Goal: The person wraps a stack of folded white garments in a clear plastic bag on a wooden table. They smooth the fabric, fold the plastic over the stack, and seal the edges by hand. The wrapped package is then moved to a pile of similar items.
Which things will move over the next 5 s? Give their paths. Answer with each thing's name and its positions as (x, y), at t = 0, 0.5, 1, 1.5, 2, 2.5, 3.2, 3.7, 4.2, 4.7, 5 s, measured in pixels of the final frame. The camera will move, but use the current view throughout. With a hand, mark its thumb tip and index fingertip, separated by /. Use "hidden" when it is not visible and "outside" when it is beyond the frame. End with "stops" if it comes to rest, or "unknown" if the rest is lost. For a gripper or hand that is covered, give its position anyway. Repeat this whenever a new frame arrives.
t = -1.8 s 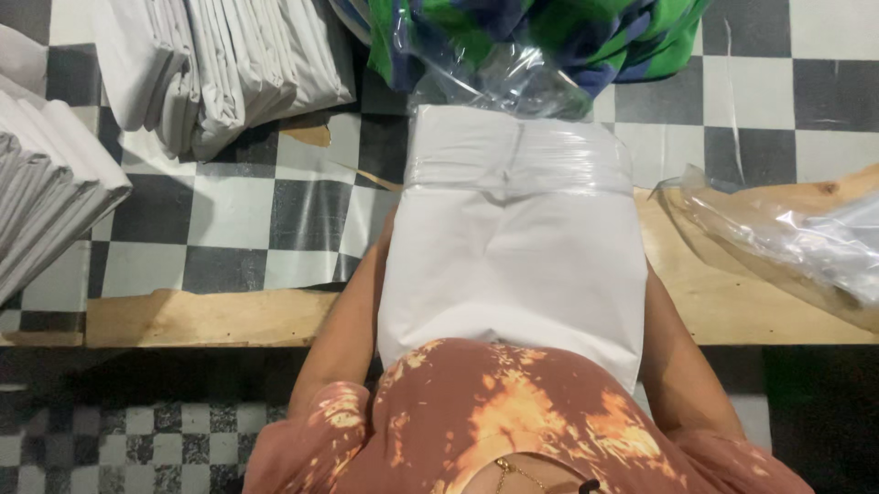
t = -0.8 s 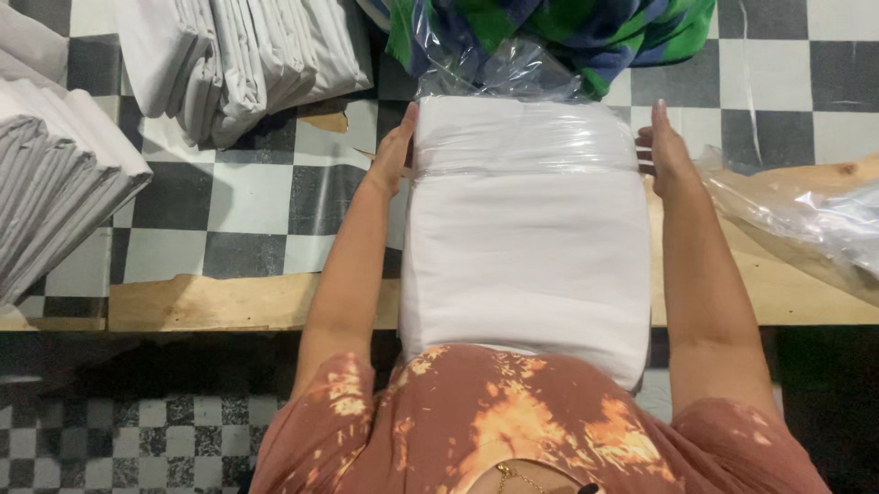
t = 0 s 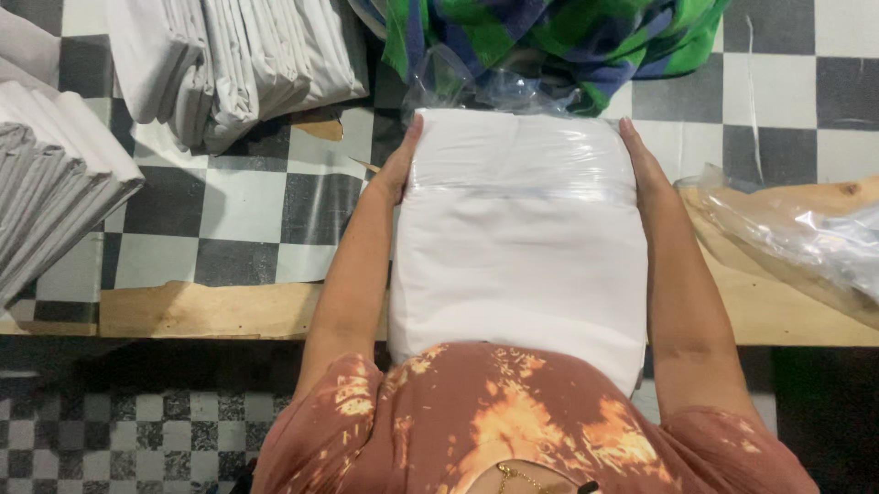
stack of folded white garments: (519, 236) (522, 236) (520, 246) (535, 227) (524, 233) (530, 241) (528, 254) (524, 253) (521, 244) stops
clear plastic bag: (519, 140) (520, 145) (521, 163) (536, 136) (523, 151) (533, 172) (532, 178) (522, 176) (530, 145) (530, 167) (522, 164)
left hand: (418, 122)/(440, 142) (409, 132)/(429, 149) (426, 230)/(409, 208) (482, 222)/(470, 174) (455, 177)/(416, 146) (426, 219)/(413, 173) (412, 223)/(417, 203) (405, 218)/(414, 215) (427, 198)/(426, 193) (407, 197)/(416, 189) (411, 226)/(397, 209)
right hand: (632, 125)/(600, 143) (645, 135)/(608, 156) (627, 226)/(642, 211) (578, 210)/(600, 184) (612, 178)/(613, 167) (618, 233)/(618, 221) (636, 247)/(639, 223) (608, 227)/(617, 216) (622, 215)/(628, 213) (611, 234)/(610, 234) (610, 267)/(612, 267)

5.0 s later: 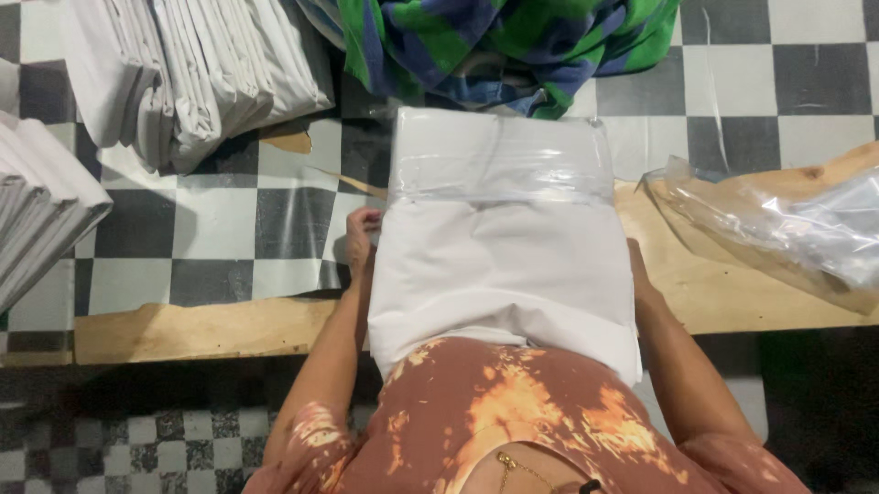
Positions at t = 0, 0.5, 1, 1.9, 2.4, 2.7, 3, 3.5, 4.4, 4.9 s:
stack of folded white garments: (503, 233) (509, 219) (523, 236) (514, 241) (506, 252) (516, 247) (517, 254) (518, 233) (523, 235) (510, 236)
clear plastic bag: (500, 156) (505, 143) (515, 167) (508, 176) (501, 186) (511, 167) (510, 182) (515, 158) (521, 183) (506, 180)
left hand: (394, 222)/(379, 207) (402, 227)/(396, 226) (441, 242)/(412, 254) (386, 232)/(379, 230) (385, 230)/(379, 207) (410, 230)/(402, 218) (434, 264)/(436, 255) (396, 235)/(386, 227) (417, 182)/(435, 186) (409, 265)/(383, 231)
right hand: (593, 253)/(595, 253) (523, 253)/(526, 204) (589, 191)/(599, 185) (626, 218)/(635, 209) (597, 238)/(600, 231) (577, 263)/(578, 259) (578, 288)/(581, 283) (635, 215)/(647, 211) (643, 171)/(622, 177) (644, 258)/(663, 224)

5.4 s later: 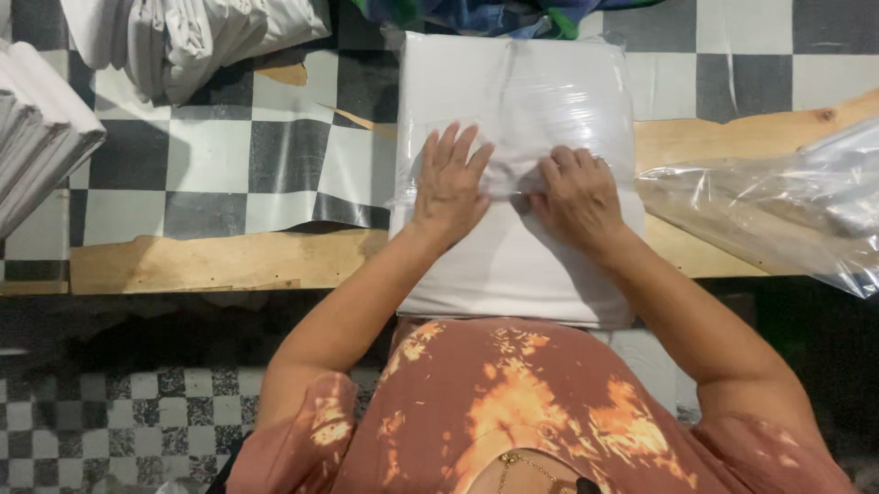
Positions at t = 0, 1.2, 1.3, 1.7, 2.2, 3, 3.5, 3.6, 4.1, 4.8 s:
stack of folded white garments: (516, 178) (503, 218) (506, 213) (518, 217) (528, 217) (537, 200) (533, 208) (531, 203) (536, 213) (530, 204)
clear plastic bag: (515, 121) (500, 168) (503, 166) (516, 164) (526, 156) (532, 121) (536, 124) (535, 121) (536, 137) (530, 148)
left hand: (474, 194)/(479, 149) (381, 259)/(387, 242) (390, 265)/(398, 252) (413, 250)/(417, 238) (425, 250)/(430, 242) (445, 222)/(444, 212) (427, 271)/(423, 259) (425, 271)/(420, 259) (415, 252)/(397, 244) (389, 245)/(392, 243)
right hand: (543, 191)/(555, 171) (616, 236)/(614, 215) (614, 246)/(614, 219) unknown

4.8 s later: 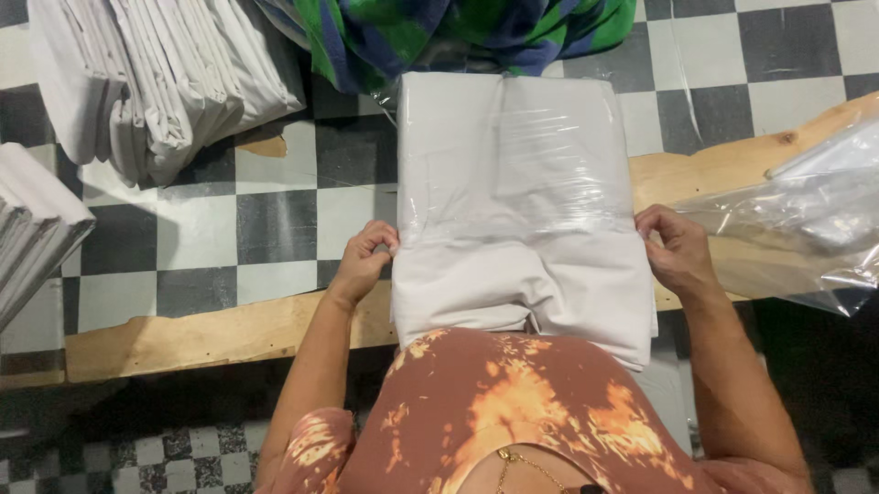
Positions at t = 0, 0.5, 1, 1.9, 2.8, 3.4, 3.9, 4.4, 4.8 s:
stack of folded white garments: (518, 209) (513, 207) (511, 206) (497, 239) (502, 230) (506, 195) (539, 141) (535, 123) (526, 121)
clear plastic bag: (512, 158) (512, 180) (511, 193) (497, 222) (501, 213) (506, 187) (539, 156) (536, 136) (529, 131)
left hand: (390, 256)/(393, 254) (417, 302)/(389, 302) (398, 279)/(371, 275) (415, 286)/(418, 273) (432, 336)/(443, 322) (427, 302)/(431, 285) (435, 316)/(414, 286) (529, 175)/(565, 138) (569, 203)/(586, 183)
right hand: (631, 238)/(641, 239) (613, 314)/(633, 275) (605, 289)/(625, 299) (601, 282)/(602, 266) (585, 316)/(587, 307) (593, 290)/(588, 282) (676, 277)/(635, 274) (666, 208)/(644, 217) (561, 171)/(575, 146)

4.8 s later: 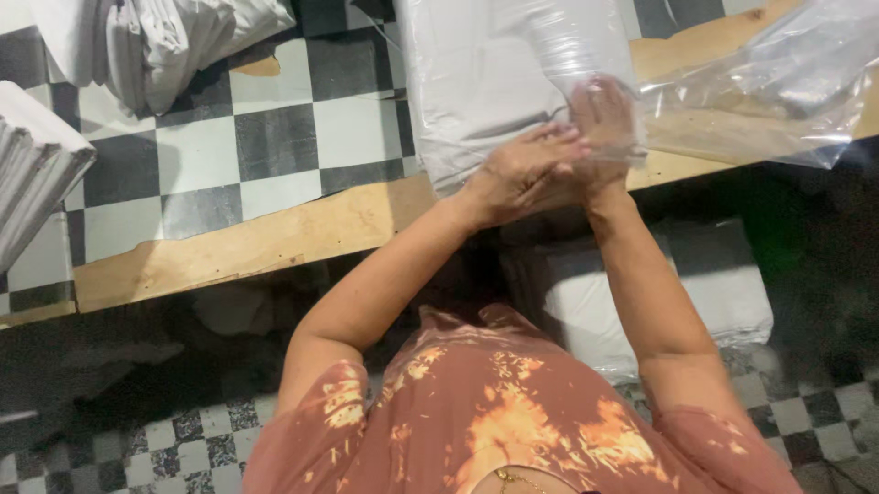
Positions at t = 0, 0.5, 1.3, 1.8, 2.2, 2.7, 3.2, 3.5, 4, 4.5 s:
stack of folded white garments: (519, 69) (531, 80) (524, 145) (501, 199) (494, 214) (518, 147) (549, 120) (533, 102) (517, 102) (507, 107)
clear plastic bag: (522, 80) (533, 85) (527, 166) (502, 194) (495, 205) (522, 158) (548, 147) (541, 133) (520, 120) (514, 127)
left hand: (566, 172)/(587, 148) (592, 220)/(609, 204) (424, 149)/(423, 143) (390, 246)/(412, 240) (408, 315)/(419, 307) (463, 274)/(439, 238) (457, 324)/(455, 317) (530, 289)/(567, 175) (587, 165)/(593, 194) (553, 146)/(558, 174)
right hand: (558, 129)/(575, 99) (465, 179)/(472, 130) (694, 109)/(661, 109) (634, 178)/(591, 186) (628, 289)/(597, 284) (667, 228)/(657, 225) (627, 232)/(608, 224) (633, 263)/(622, 264) (611, 231)/(642, 237) (563, 291)/(591, 268)

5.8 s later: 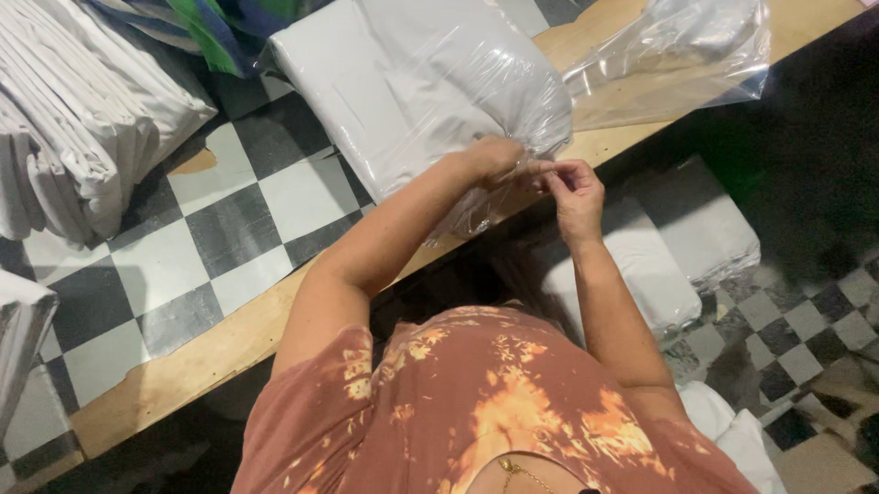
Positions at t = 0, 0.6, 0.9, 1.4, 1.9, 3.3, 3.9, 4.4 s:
left hand: (546, 173)/(515, 177) (551, 155)/(534, 163) (549, 167)/(541, 147) (533, 164)/(523, 152) (500, 193)/(494, 186) (514, 188)/(513, 160) (510, 171)/(506, 161) (445, 194)/(398, 162)
right hand: (548, 173)/(551, 171) (521, 182)/(526, 172) (520, 167)/(539, 151) (523, 176)/(525, 164) (531, 160)/(536, 156) (524, 162)/(516, 156) (519, 172)/(514, 173) (555, 166)/(564, 159)

